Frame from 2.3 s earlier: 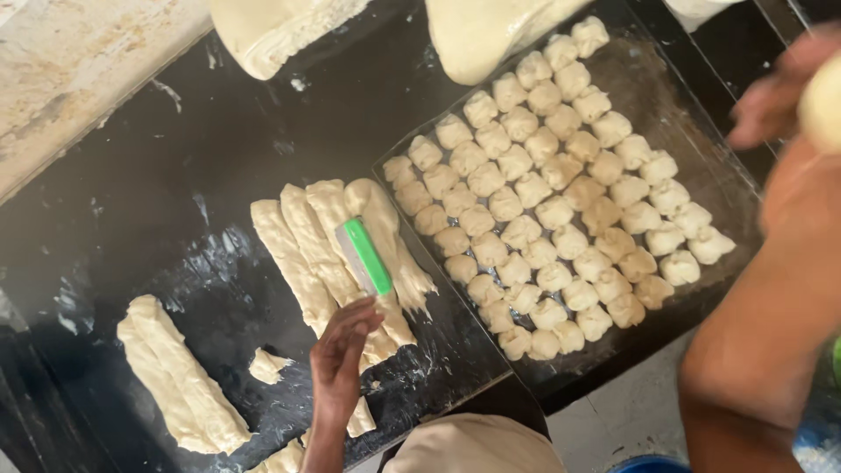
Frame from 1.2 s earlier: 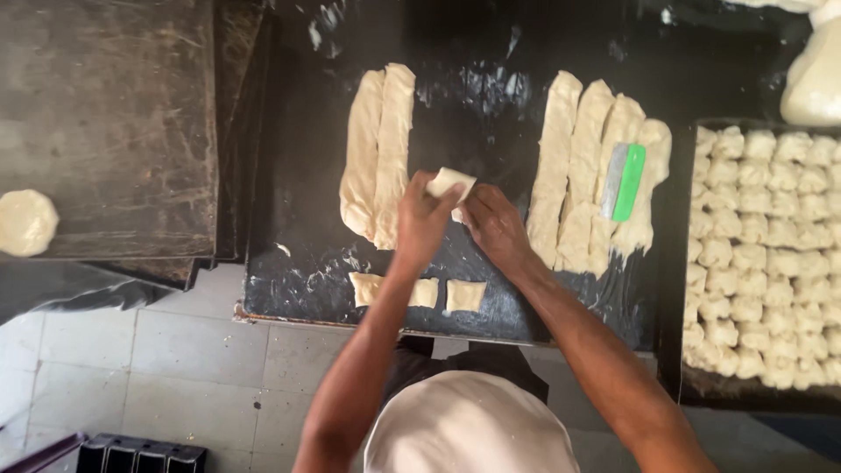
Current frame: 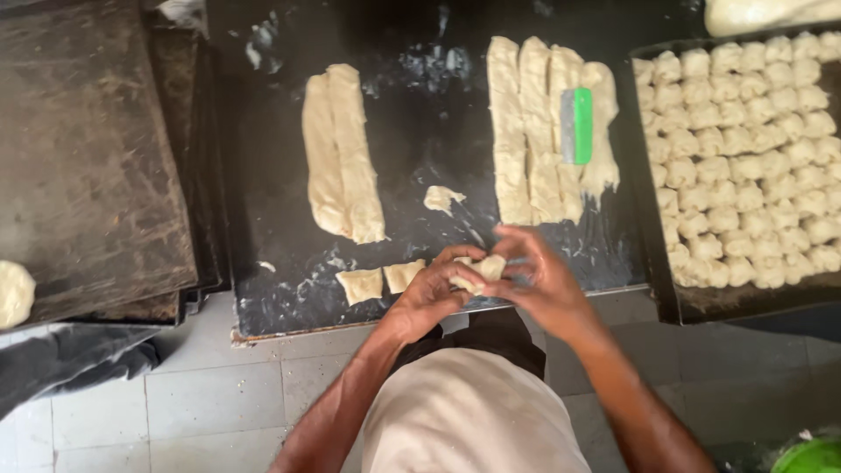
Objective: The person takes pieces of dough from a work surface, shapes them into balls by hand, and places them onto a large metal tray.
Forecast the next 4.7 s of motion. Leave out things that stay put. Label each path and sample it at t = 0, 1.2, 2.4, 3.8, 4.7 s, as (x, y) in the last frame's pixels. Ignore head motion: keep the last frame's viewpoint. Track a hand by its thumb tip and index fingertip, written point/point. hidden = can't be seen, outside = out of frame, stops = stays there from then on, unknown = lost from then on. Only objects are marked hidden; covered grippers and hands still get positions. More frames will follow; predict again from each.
small dough piece: (481, 272) outside hidden hidden hidden
small dough piece: hidden hidden (383, 262) (527, 222) outside
left hand: (468, 296)/(481, 275) (464, 259)/(465, 236) (381, 270)/(376, 253) (510, 243)/(511, 226) (484, 194)/(490, 182)
right hand: (491, 289)/(495, 256) outside (440, 219)/(443, 211) (547, 233)/(541, 198) outside

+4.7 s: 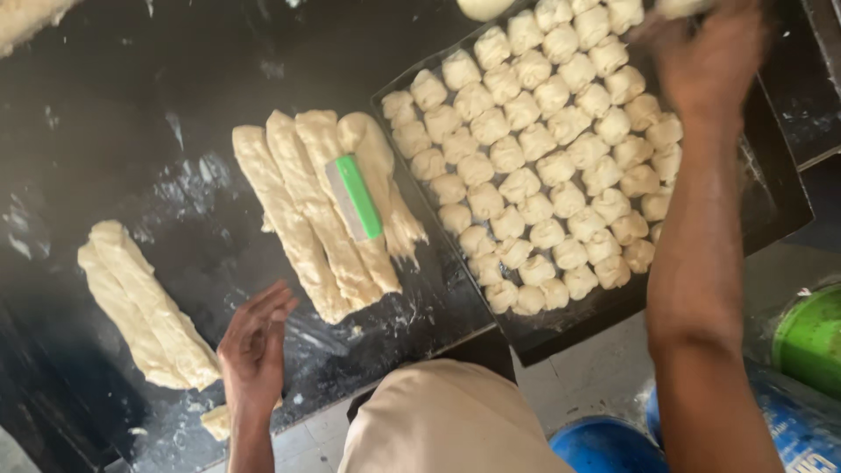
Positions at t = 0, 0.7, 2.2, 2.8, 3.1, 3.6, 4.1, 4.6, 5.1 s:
long dough strip: (285, 226) (285, 226) (285, 226) (285, 226) (285, 226) (285, 226) (285, 226) (261, 248) (258, 364)
small dough piece: (218, 422) (223, 415) (247, 451) (273, 381) (312, 370) (516, 206) (659, 30) hidden hidden
left hand: (276, 320)/(281, 300) (230, 427)/(210, 406) (247, 445)/(274, 422) (270, 388)/(270, 368) (312, 374)/(318, 338) (409, 302)/(418, 266) (275, 378)/(274, 355) outside/(231, 471) (290, 362)/(220, 316)
right hand: (704, 21)/(724, 5) (286, 415)/(279, 405) outside/(236, 468) (294, 446)/(289, 430) (317, 388)/(300, 348) (524, 218)/(527, 198) (639, 41)/(676, 3) (226, 188)/(236, 164) (278, 343)/(274, 288)

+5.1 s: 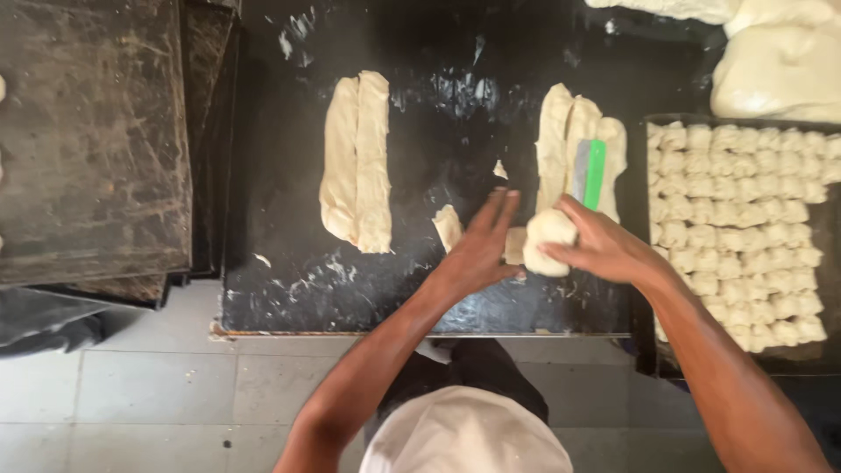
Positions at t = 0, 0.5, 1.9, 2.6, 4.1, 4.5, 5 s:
green-handled dough scraper: (589, 173) (589, 173) (589, 173) (468, 225) (537, 263) (572, 271) (592, 177)
long dough strip: (543, 244) (488, 297) (441, 295) (450, 289) hidden hidden hidden
small dough piece: hidden hidden hidden hidden (372, 292) (414, 281) (460, 263)
left hand: (518, 268)/(518, 195) (445, 326)/(423, 261) (299, 323)/(299, 264) (332, 322)/(303, 250) (377, 306)/(385, 277) (403, 288)/(400, 270) (461, 269)/(454, 256)
right hand: (541, 244)/(547, 206) (598, 329)/(582, 306) (276, 375)/(293, 291) (460, 216)/(483, 185) (515, 267)/(537, 250) (568, 282)/(597, 265) (610, 201)/(617, 172)

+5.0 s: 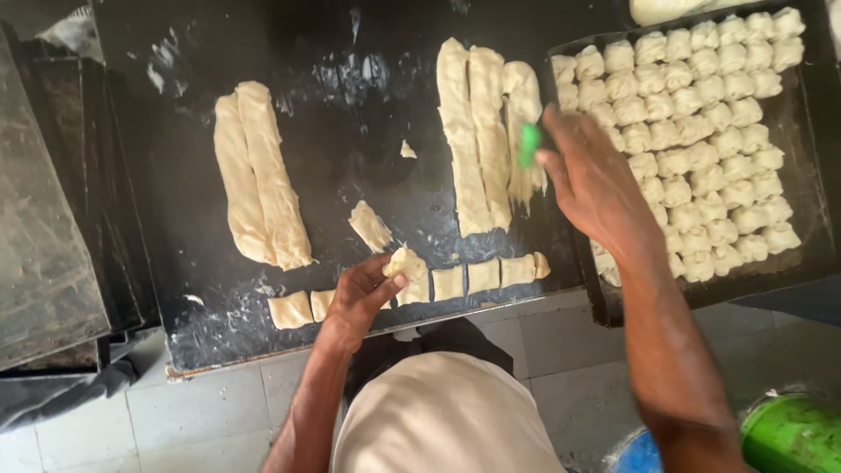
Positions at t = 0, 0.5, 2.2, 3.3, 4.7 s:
green-handled dough scraper: (531, 145) (486, 146) stops
small dough piece: (405, 269) (443, 292) outside hidden hidden
small dough piece: (522, 269) (522, 269) (522, 269) (341, 224) (440, 286)
left hand: (402, 278)/(402, 261) (434, 293)/(440, 276) (472, 229)/(482, 217) (349, 230)/(345, 198) (420, 312)/(441, 285)
right hand: (549, 172)/(554, 136) (474, 313)/(474, 302) outside (439, 266)/(440, 256) (446, 307)/(459, 269)

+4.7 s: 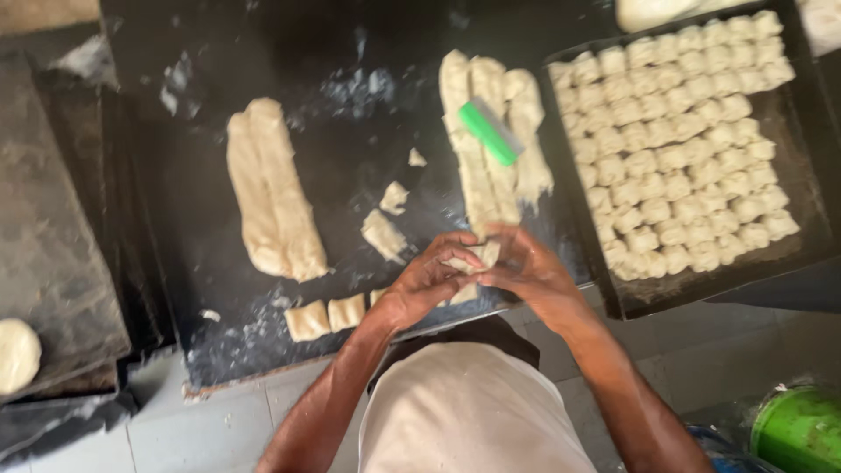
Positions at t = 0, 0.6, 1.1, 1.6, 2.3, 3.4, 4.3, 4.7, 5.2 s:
small dough piece: (478, 256) (637, 207) (813, 104) hidden hidden hidden hidden hidden hidden
small dough piece: hidden hidden (488, 261) (446, 255) (331, 229) (395, 285) (558, 234) outside hidden
small dough piece: hidden hidden hidden hidden hidden hidden hidden (419, 267) (368, 259)
left hand: (460, 286)/(476, 259) (603, 223)/(624, 204) (478, 211)/(488, 198) (439, 273)/(441, 258) (337, 233)/(334, 210) (393, 276)/(412, 257) (492, 245)/(519, 225) (416, 274)/(416, 246) (342, 258)/(368, 259)
right hand: (486, 276)/(493, 240) (632, 220)/(631, 203) (818, 98)/outside (533, 138)/(527, 130) (367, 263)/(357, 248) (402, 304)/(387, 290) (548, 227)/(545, 221) (837, 94)/outside (418, 216)/(413, 195)

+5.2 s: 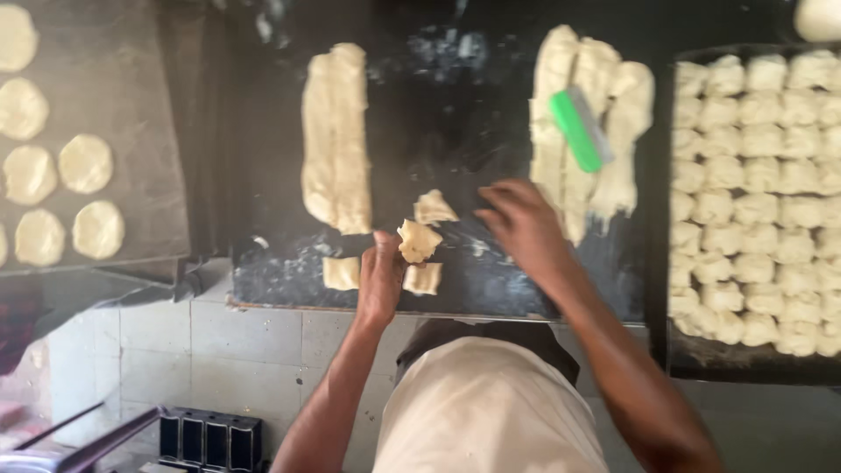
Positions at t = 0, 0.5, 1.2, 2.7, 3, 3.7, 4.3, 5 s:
small dough piece: (418, 240) (397, 270) (413, 278) outside hidden hidden hidden hidden
small dough piece: hidden hidden hidden (456, 258) (456, 258) (427, 192) (407, 295) (434, 281)
left hand: (394, 232)/(418, 238) (395, 264)/(395, 255) (407, 298)/(418, 273) (458, 187)/(475, 175) (391, 265)/(390, 236) (441, 195)/(443, 169) (412, 310)/(433, 250) (440, 287)/(452, 262)
right hand: (482, 215)/(485, 191) (418, 290)/(412, 269) (429, 295)/(427, 257) outside (724, 242)/(736, 240) (417, 232)/(410, 215) (436, 290)/(453, 257) (459, 281)/(458, 266)

